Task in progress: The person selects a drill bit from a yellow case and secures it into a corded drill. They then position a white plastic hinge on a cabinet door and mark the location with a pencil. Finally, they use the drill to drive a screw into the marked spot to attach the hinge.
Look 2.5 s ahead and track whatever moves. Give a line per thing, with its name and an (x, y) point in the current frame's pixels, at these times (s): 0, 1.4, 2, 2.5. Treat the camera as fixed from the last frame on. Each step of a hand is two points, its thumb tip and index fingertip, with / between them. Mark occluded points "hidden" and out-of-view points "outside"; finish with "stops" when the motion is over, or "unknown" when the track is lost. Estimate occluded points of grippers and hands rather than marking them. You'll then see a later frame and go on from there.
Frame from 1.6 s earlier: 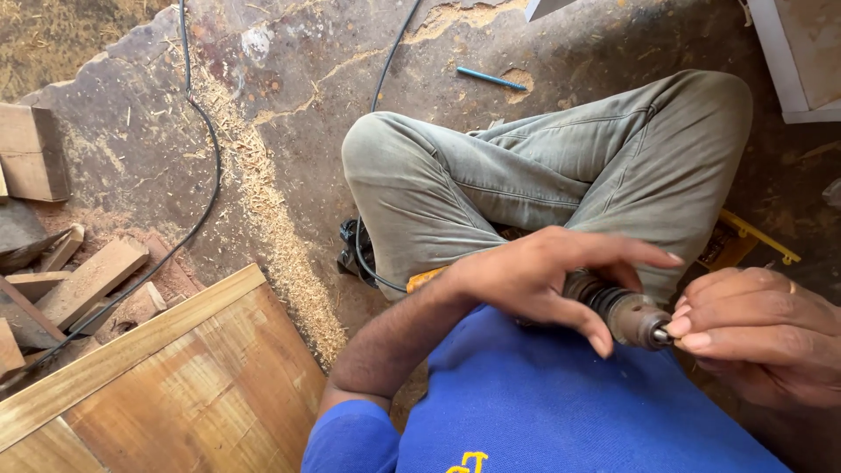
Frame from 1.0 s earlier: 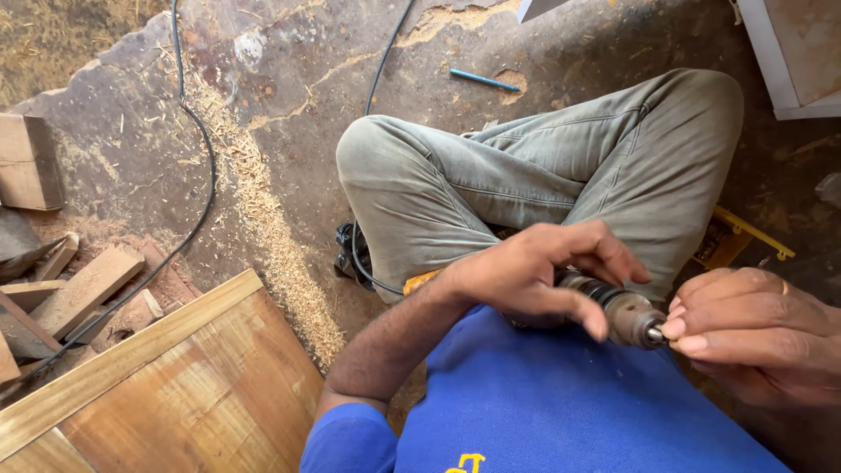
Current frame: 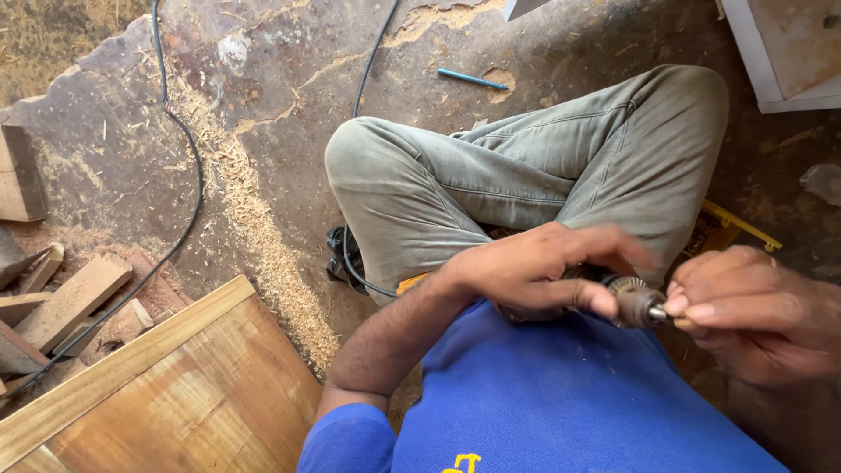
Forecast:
orange corded drill: (565, 292) (559, 252) (577, 255) (582, 271)
small metal drill bit: (665, 315) hidden hidden (664, 177)
left hand: (609, 333)/(653, 258) (650, 208)/(619, 167) (649, 209)/(635, 178) (674, 226)/(660, 191)
right hand: (691, 329)/(701, 314) (797, 237)/(798, 228) (683, 298)/(695, 295) (758, 254)/(737, 252)

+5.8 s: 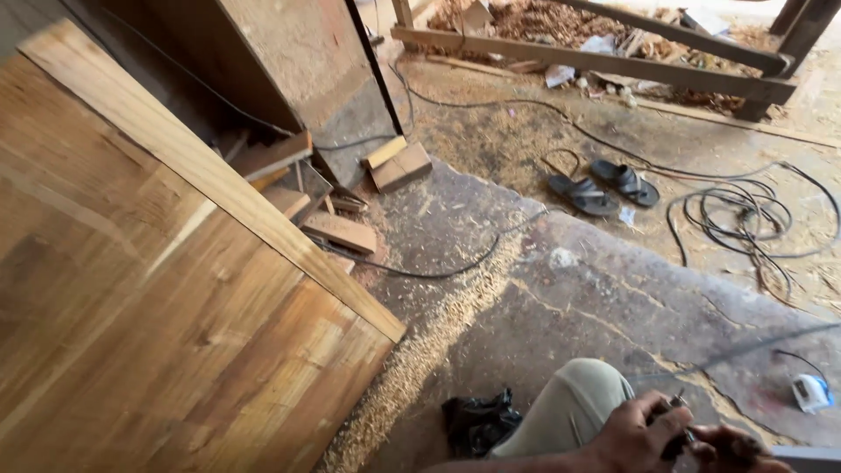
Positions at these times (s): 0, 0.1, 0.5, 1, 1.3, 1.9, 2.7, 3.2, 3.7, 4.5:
orange corded drill: (670, 444) (679, 461) outside outside outside outside outside outside stops
small metal drill bit: (681, 393) (687, 407) (677, 401) (695, 428) hidden hidden hidden outside outside outside
metal chuck key: hidden hidden (707, 461) outside outside outside outside outside outside outside
left hand: (685, 422)/(675, 423) (681, 423)/(681, 433) (662, 422)/(690, 417) (675, 445)/(706, 435) outside outside outside outside outside outside

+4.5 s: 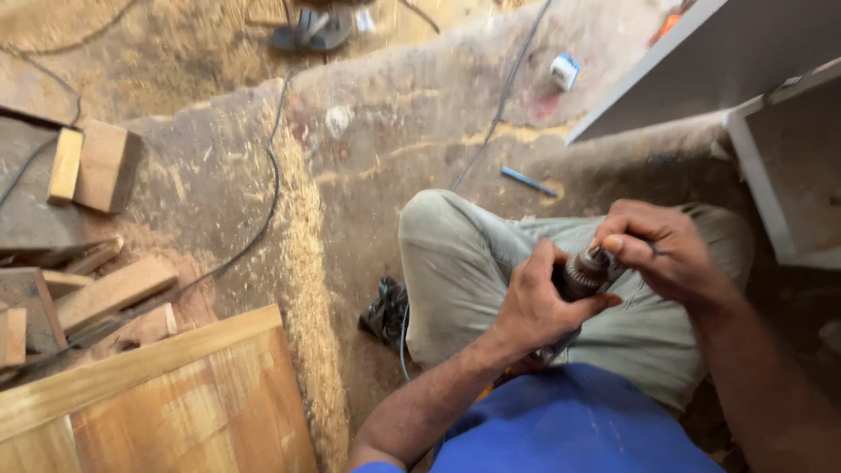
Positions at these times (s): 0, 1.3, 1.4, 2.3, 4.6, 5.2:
orange corded drill: (552, 347) (541, 343) (542, 345) (556, 355) (387, 363) (333, 216)
small metal drill bit: (594, 250) (580, 223) (582, 225) (623, 252) hidden hidden
metal chuck key: (647, 248) (614, 264) (612, 269) (668, 297) hidden hidden
left hand: (620, 307)/(567, 269) (580, 277)/(570, 244) (583, 285)/(574, 242) (614, 306)/(601, 251) (395, 278)/(383, 274) (402, 155)/(391, 148)
right hand: (608, 242)/(604, 249) (618, 264)/(613, 271) (618, 265)/(612, 270) (638, 257)/(648, 276) (613, 141)/(619, 149) (611, 213)/(622, 206)

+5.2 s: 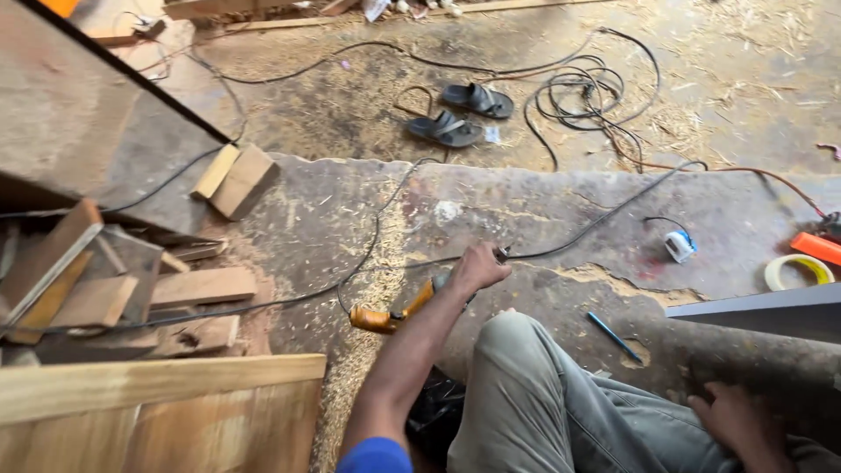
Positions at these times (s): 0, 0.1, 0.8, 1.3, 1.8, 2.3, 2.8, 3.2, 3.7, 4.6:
orange corded drill: (427, 294) (438, 288) (453, 288) (461, 323) (460, 268) stops
blue pencil: (614, 338) (614, 338) (598, 325) (664, 420) outside outside outside outside outside outside
white plastic hinge: hidden hidden hidden hidden hidden hidden (769, 471) outside outside outside
left hand: (508, 265)/(499, 255) (515, 267)/(508, 258) (514, 273)/(501, 244) (522, 309)/(493, 272) (518, 329)/(505, 307) (532, 308)/(501, 260) (598, 325)/(591, 295) (588, 334)/(585, 312) (592, 338)/(595, 320) outside
right hand: (693, 395)/(707, 392) (683, 418)/(696, 405) (598, 341)/(604, 324) (648, 368)/(656, 354) unknown

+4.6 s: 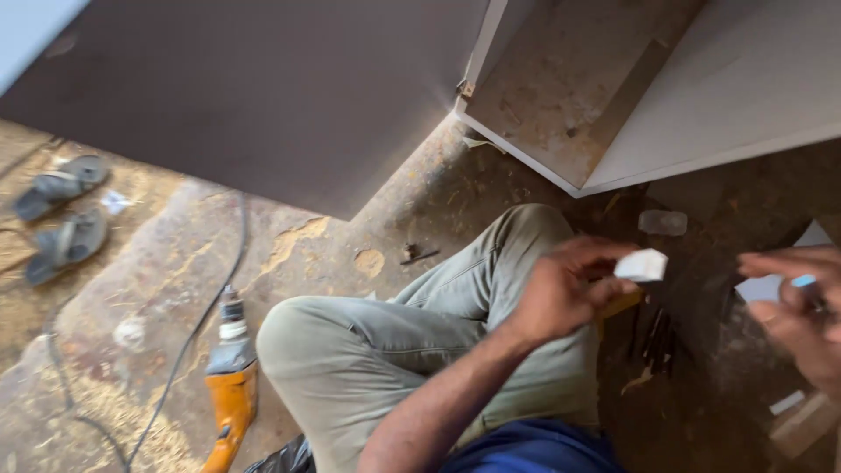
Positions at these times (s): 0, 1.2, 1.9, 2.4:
blue pencil: (804, 286) (670, 275) (570, 208) (607, 202)
white plastic hinge: (640, 265) (396, 277) (300, 300) (304, 302)
yellow drill bit case: (620, 304) (631, 265) (665, 282) (665, 282)
left hand: (632, 283)/(634, 248) (414, 295)/(399, 268) (317, 309)/(300, 296) (317, 312)/(301, 297)
right hand: (751, 292)/(750, 264) (669, 280)/(681, 280) (574, 222)/(580, 223) (603, 215)/(619, 213)

